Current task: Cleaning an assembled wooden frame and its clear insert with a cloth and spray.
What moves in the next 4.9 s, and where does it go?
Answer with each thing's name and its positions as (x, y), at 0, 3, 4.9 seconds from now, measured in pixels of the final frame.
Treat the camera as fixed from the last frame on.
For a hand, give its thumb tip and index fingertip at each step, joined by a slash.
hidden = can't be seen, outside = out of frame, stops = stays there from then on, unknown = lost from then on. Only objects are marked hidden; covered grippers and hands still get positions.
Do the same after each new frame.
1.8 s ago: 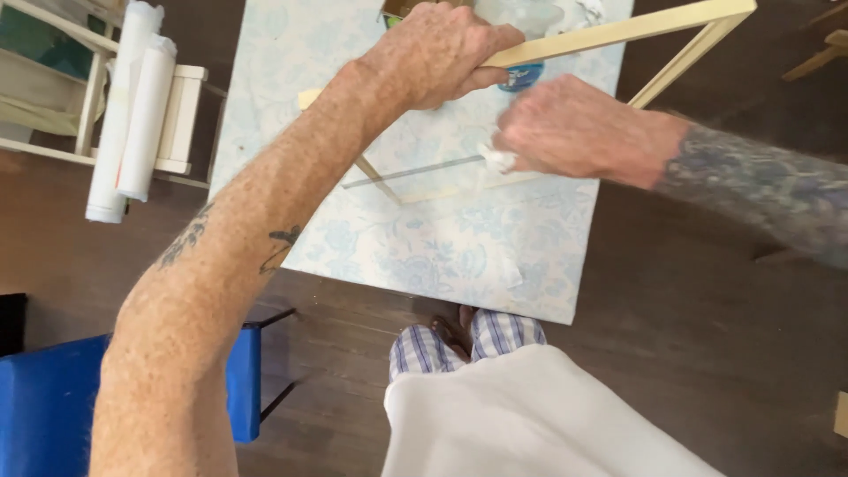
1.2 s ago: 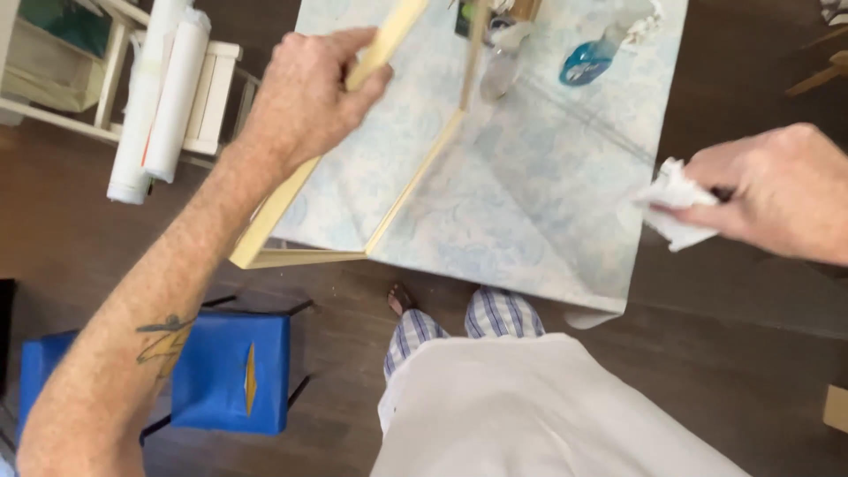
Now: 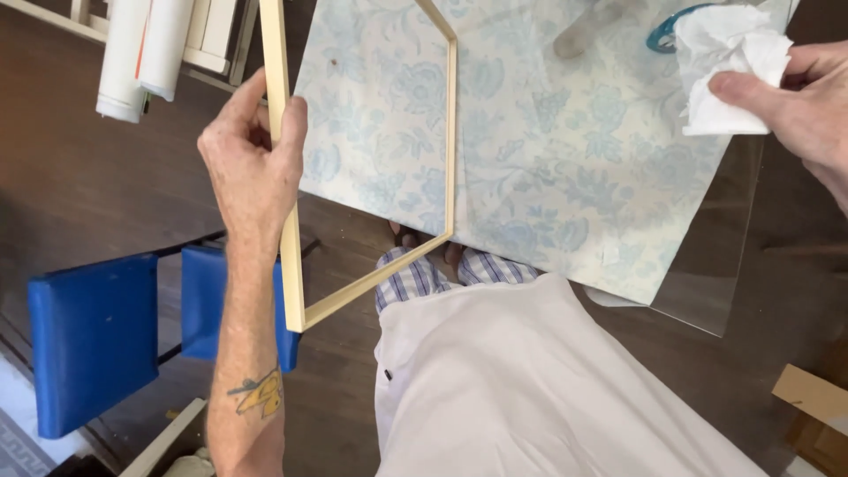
light wooden frame: (364, 133) (325, 134) (316, 128)
clear glass pane: (616, 146) (621, 157) (771, 260)
white paper towel: (729, 69) (758, 80) outside
left hand: (292, 100)/(280, 68) (247, 106)/(232, 72) (147, 116)/(174, 153)
right hand: (713, 79)/(729, 72) (732, 89)/(736, 67) outside

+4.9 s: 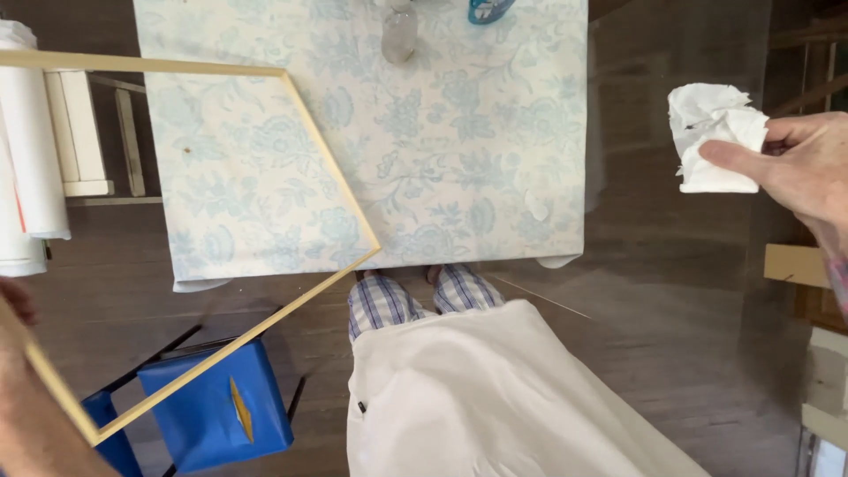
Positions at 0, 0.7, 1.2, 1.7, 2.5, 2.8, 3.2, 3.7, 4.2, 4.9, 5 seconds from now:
light wooden frame: (179, 212) (260, 194) (270, 193) stops
clear glass pane: (623, 172) (600, 177) (609, 147) (662, 195) (653, 142) (612, 124) (606, 103) (688, 127) (687, 138) (707, 150) (706, 142)
white paper towel: (716, 136) (681, 105) (744, 89) (824, 189) (746, 166) (675, 134) (665, 112) (727, 166) (716, 172) (770, 139) (776, 139)
left hand: outside/(42, 292) (179, 255)/(160, 257) (233, 252)/(202, 251) (401, 99)/(395, 76) (404, 4)/outside (435, 35)/(439, 24) (513, 128)/(517, 114) (764, 212)/(758, 204) (797, 221)/(776, 192) (635, 278)/(627, 266) (622, 281)/(610, 269)
right hand: (707, 149)/(724, 135) (674, 112)/(699, 113) (729, 102)/(767, 86) (820, 228)/(812, 223) (740, 170)/(772, 179) (682, 145)/(729, 140) (665, 124)/(687, 114) (726, 189)/(759, 179) (710, 206)/(734, 199) (766, 143)/(822, 152) (781, 141)/outside

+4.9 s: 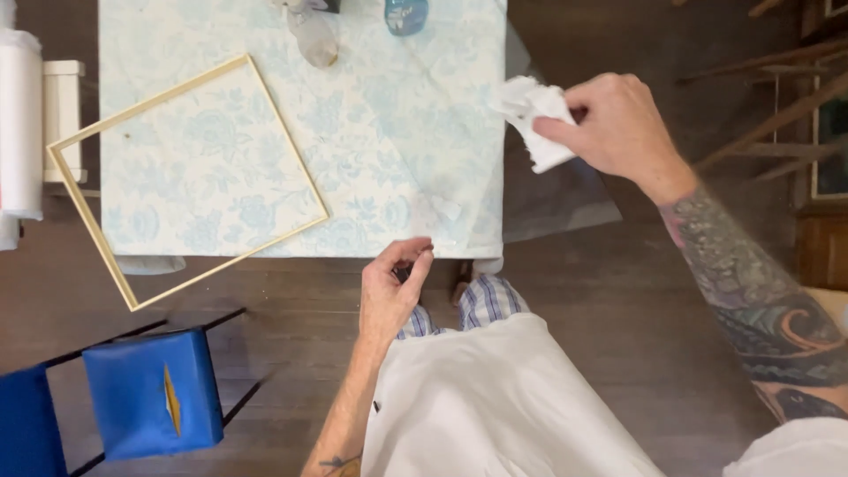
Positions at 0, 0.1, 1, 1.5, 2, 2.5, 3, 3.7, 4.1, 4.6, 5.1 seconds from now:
clear glass pane: (484, 133) (500, 130) (501, 158) (522, 126) (485, 164) (480, 164) (436, 201) (442, 213) (442, 217) (445, 210) (445, 210)
white paper towel: (537, 122) (560, 127) (595, 171) (612, 134) (595, 130) (603, 204) (553, 242) (540, 252) (548, 234) (622, 143) (510, 83)
small white paper scrap: (448, 208) (448, 208) (448, 208) (448, 208) (461, 265) (472, 314) (522, 350) (576, 336) (591, 291) (589, 179) (547, 98)
left hand: (427, 258)/(431, 249) (425, 264)/(427, 255) (474, 400)/(470, 402) (541, 308)/(526, 292) (452, 222)/(440, 211) (468, 319)/(465, 316) (519, 352)/(520, 348) (580, 337)/(578, 331) (600, 287)/(587, 289) (589, 186)/(581, 188) (621, 182)/(604, 185)
right hand: (538, 127)/(581, 133) (570, 130)/(624, 135) (593, 175)/(593, 175) (614, 145)/(618, 145) (596, 146)/(598, 142) (605, 218)/(603, 209) (555, 250)/(553, 249) (543, 258)/(537, 254) (552, 243)/(549, 240) (630, 152)/(622, 146) (517, 79)/(506, 82)

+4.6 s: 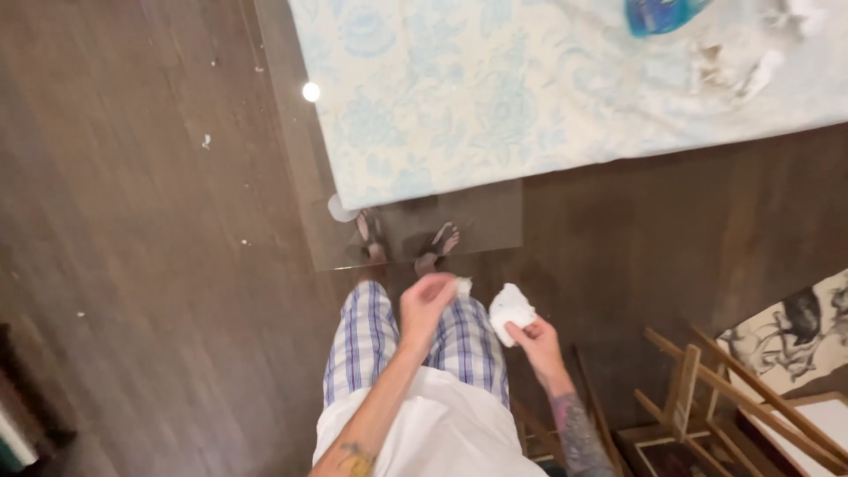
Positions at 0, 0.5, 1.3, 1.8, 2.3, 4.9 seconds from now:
clear glass pane: (398, 119) (398, 119) (412, 118) (414, 119) (410, 117) outside
white paper towel: (511, 313) (574, 156) outside outside outside hidden
small white paper scrap: (462, 286) (558, 212) hidden hidden hidden hidden
left hand: (455, 288)/(451, 279) (464, 322)/(459, 305) (495, 318)/(493, 313) (494, 306)/(493, 302) (498, 303)/(495, 299) (390, 190)/(407, 136)
right hand: (503, 324)/(509, 314) (580, 165)/(574, 152) outside outside outside unknown

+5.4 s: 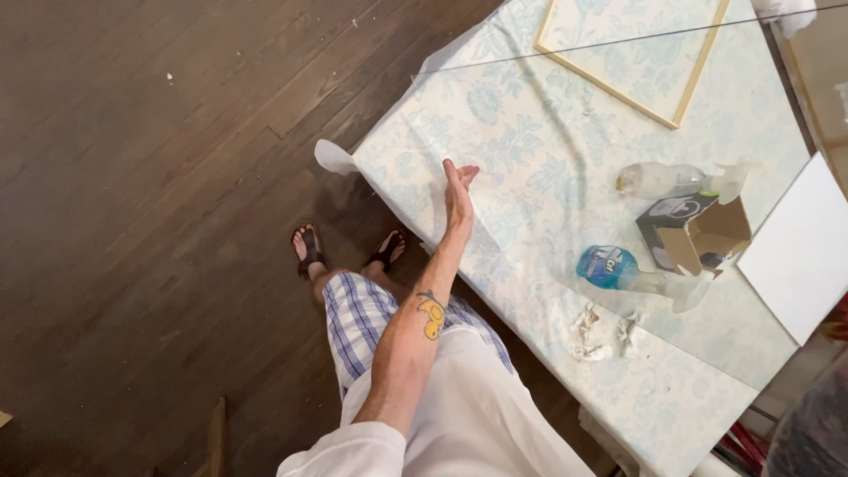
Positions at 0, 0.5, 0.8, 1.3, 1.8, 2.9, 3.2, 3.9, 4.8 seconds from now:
clear glass pane: (623, 172) (637, 183) (625, 138) (637, 121) (729, 158) (765, 27) (759, 6) outside outside
white paper towel: hidden (811, 28) outside outside (669, 88) (747, 294) (659, 223) outside outside
left hand: (446, 160)/(474, 165) (424, 160)/(433, 162) (404, 92)/(389, 60) outside outside outside outside outside outside

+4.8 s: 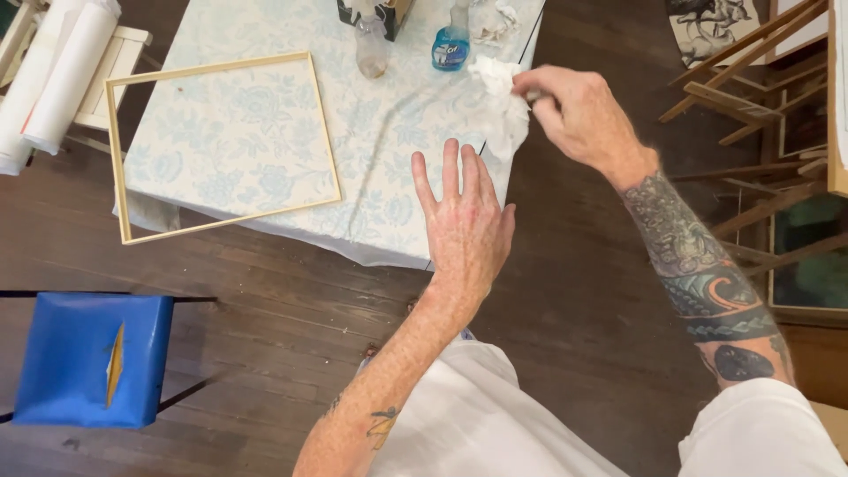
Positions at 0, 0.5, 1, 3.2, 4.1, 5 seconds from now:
light wooden frame: (221, 144) (221, 144) (221, 144) (140, 58) (180, 74) (187, 87)
clear glass pane: (493, 133) (489, 151) (508, 150) hidden (327, 75) (356, 105)
white paper towel: (501, 99) (499, 98) (536, 120) hidden (360, 21) (397, 30)
left hand: (511, 206)/(474, 152) (517, 213)/(480, 162) (538, 234)/(522, 180) (10, 25)/(37, 23) outside outside
right hand: (544, 97)/(516, 92) (500, 77)/(514, 82) (537, 105)/(553, 145) unknown

